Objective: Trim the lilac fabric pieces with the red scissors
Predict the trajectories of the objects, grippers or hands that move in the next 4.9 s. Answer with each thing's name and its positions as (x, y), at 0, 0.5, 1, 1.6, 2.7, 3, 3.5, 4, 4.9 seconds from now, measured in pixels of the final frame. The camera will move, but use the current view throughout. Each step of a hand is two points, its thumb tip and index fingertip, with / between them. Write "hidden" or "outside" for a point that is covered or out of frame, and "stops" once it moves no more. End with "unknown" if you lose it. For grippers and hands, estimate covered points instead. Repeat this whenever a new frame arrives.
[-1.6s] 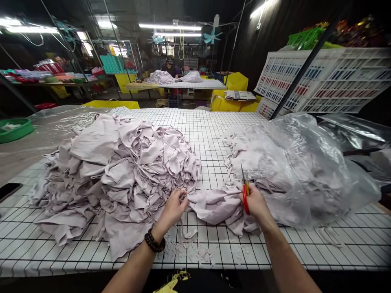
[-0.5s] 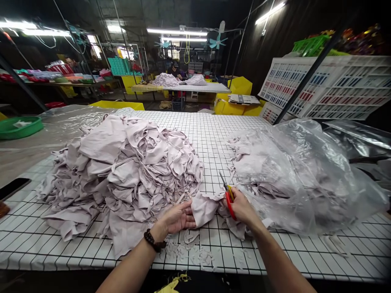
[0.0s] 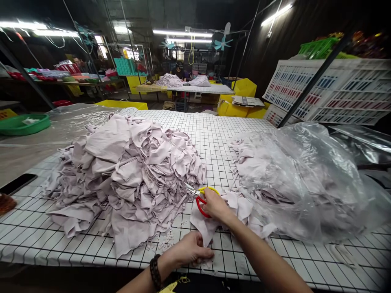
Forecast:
red and yellow handled scissors: (201, 198) (216, 156) (255, 202) (229, 211) (230, 227) (230, 228) (234, 205) (209, 193) (232, 224)
lilac fabric piece: (206, 221) (202, 183) (209, 203) (210, 215) (199, 206) (200, 206) (207, 214) (187, 222) (201, 206)
right hand: (207, 204)/(205, 198) (205, 161)/(210, 159) (242, 200)/(248, 198) (218, 209)/(222, 207) (226, 226)/(235, 226) (225, 226)/(236, 229) (226, 210)/(230, 211) (209, 194)/(211, 194) (221, 221)/(220, 222)

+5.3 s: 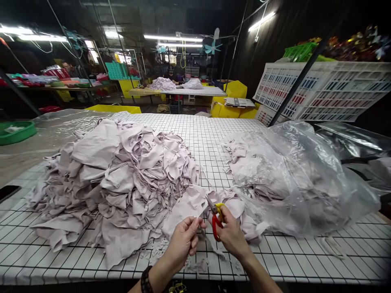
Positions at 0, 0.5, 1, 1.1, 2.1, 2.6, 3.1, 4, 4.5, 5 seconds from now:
red and yellow handled scissors: (216, 218) (200, 215) (211, 223) (210, 223) (224, 218) (251, 218) (250, 211) (243, 211) (234, 203) (218, 214)
lilac fabric piece: (189, 208) (184, 207) (186, 207) (186, 207) (192, 208) (188, 201) (169, 150) (158, 154) stops
lilac fabric piece: (239, 213) (239, 213) (239, 213) (239, 213) (239, 213) (239, 213) (239, 213) (231, 209) (219, 209) (209, 219)
left hand: (199, 218)/(201, 222) (186, 210)/(191, 216) (192, 213)/(196, 219) (192, 214)/(194, 221) (195, 214)/(199, 217) (186, 198)/(185, 197) (195, 176)/(190, 176) (226, 205)/(221, 214) (211, 196)/(214, 205) (202, 200)/(208, 216)
right hand: (209, 220)/(212, 218) (193, 215)/(197, 214) (203, 231)/(214, 222) (202, 229)/(213, 222) (215, 221)/(225, 222) (247, 217)/(249, 214) (247, 212)/(251, 213) (232, 210)/(236, 203) (222, 205)/(227, 202) (207, 210)/(211, 210)

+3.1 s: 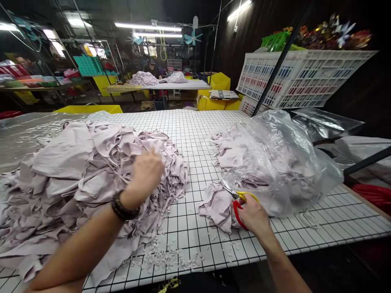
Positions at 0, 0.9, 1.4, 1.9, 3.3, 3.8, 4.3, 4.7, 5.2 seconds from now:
red and yellow handled scissors: (238, 202) (231, 203) (221, 198) (206, 211) (200, 206) (205, 215) (205, 216) (206, 217) (219, 197)
lilac fabric piece: (153, 151) (141, 157) stops
lilac fabric piece: (219, 207) (219, 205) (206, 206) (193, 218) (188, 231) (185, 224) (185, 223) (186, 223) (186, 216)
left hand: (181, 175)/(176, 176) (214, 201)/(210, 210) (199, 194)/(203, 202) (189, 199)/(198, 214) (181, 200)/(187, 204) (186, 205)/(190, 213) (186, 205)/(190, 213) (187, 206)/(191, 213) (173, 203)/(178, 209)
right hand: (235, 204)/(239, 204) (220, 205)/(224, 197) (209, 202)/(215, 198) (195, 208)/(200, 207) (191, 208)/(195, 205) (197, 220)/(208, 215) (197, 218)/(209, 217) (198, 216)/(211, 220) (215, 204)/(216, 200)

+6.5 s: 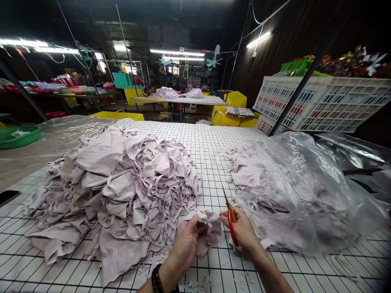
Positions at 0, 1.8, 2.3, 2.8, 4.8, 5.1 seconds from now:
red and yellow handled scissors: (232, 217) hidden (222, 224) (221, 225) (270, 235) (292, 208)
lilac fabric piece: (205, 228) hidden (199, 234) (202, 234) (150, 177) (150, 177)
lilac fabric piece: (249, 228) (249, 228) (249, 228) (249, 228) (249, 228) (253, 215)

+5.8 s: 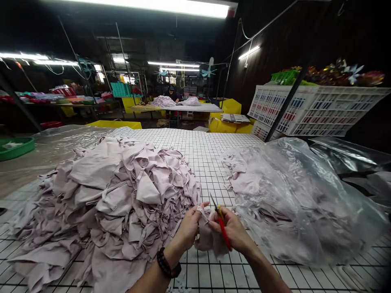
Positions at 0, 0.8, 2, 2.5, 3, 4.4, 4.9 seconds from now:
red and yellow handled scissors: (221, 223) (265, 209) (236, 242) (220, 229) (240, 233) (232, 250) (236, 238)
lilac fabric piece: (211, 232) (217, 221) (201, 232) (201, 228) (189, 230) (194, 231) (203, 247)
left hand: (203, 206)/(208, 205) (211, 189)/(209, 198) (221, 246)/(224, 250) (202, 228)/(206, 233) (205, 225)/(210, 231) (213, 235)/(217, 244) (216, 220)/(221, 227)
right hand: (210, 224)/(215, 221) (247, 205)/(252, 206) (231, 248)/(231, 241) (208, 229)/(214, 226) (227, 237)/(236, 239) (225, 248)/(238, 252) (225, 243)/(228, 237)

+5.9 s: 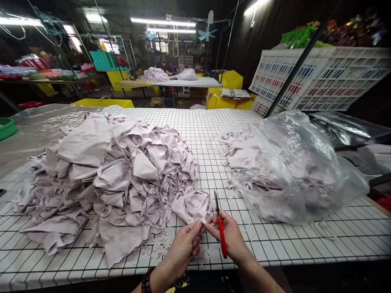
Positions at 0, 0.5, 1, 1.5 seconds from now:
red and yellow handled scissors: (220, 223) (196, 204) (202, 200) (217, 209)
lilac fabric piece: (192, 206) (181, 206) (188, 203) (198, 217)
left hand: (201, 221)/(207, 228) (187, 216)/(191, 216) (185, 204)/(190, 208) (195, 197)/(199, 203)
right hand: (207, 225)/(213, 223) (190, 212)/(187, 204) (193, 199)/(196, 197) (209, 214)/(220, 209)

